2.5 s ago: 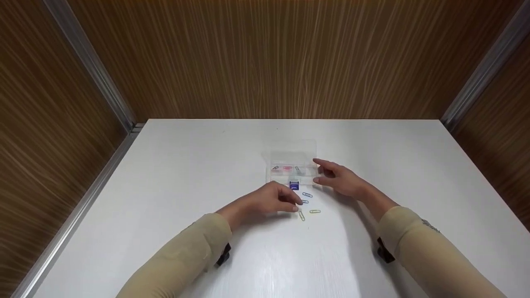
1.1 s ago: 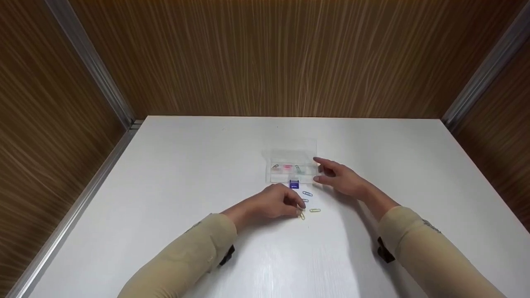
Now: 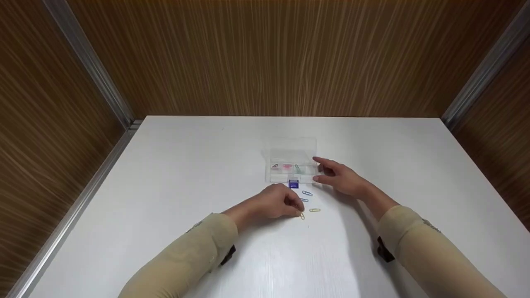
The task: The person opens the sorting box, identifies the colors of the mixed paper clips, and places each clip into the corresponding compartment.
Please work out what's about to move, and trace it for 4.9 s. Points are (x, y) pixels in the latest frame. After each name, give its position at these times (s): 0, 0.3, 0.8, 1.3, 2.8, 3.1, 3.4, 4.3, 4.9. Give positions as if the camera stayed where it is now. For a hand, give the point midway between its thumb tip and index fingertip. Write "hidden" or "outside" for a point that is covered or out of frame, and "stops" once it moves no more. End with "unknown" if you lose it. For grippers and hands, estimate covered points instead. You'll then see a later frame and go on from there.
yellow paper clip: (302, 215) (303, 216) (302, 216) (301, 215) (285, 173) (277, 169) (275, 168) (274, 169) hidden
left hand: (306, 211) (305, 211) (304, 212) (303, 212) (289, 171) (282, 164) (280, 165) (277, 166) (297, 176)

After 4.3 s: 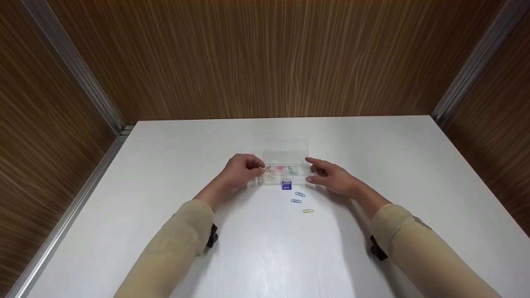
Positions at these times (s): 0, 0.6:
left hand: (269, 167) (289, 177)

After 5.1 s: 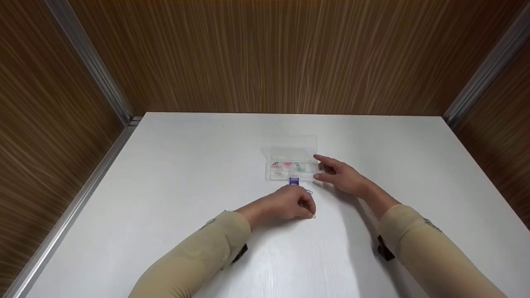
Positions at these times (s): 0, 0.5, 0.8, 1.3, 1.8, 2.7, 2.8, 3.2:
yellow paper clip: (314, 216) (313, 216) (314, 213) (308, 197) (286, 170) (280, 168) (280, 168) (279, 172)
left hand: (316, 214) (316, 214) (316, 211) (311, 194) (289, 167) (283, 165) stops

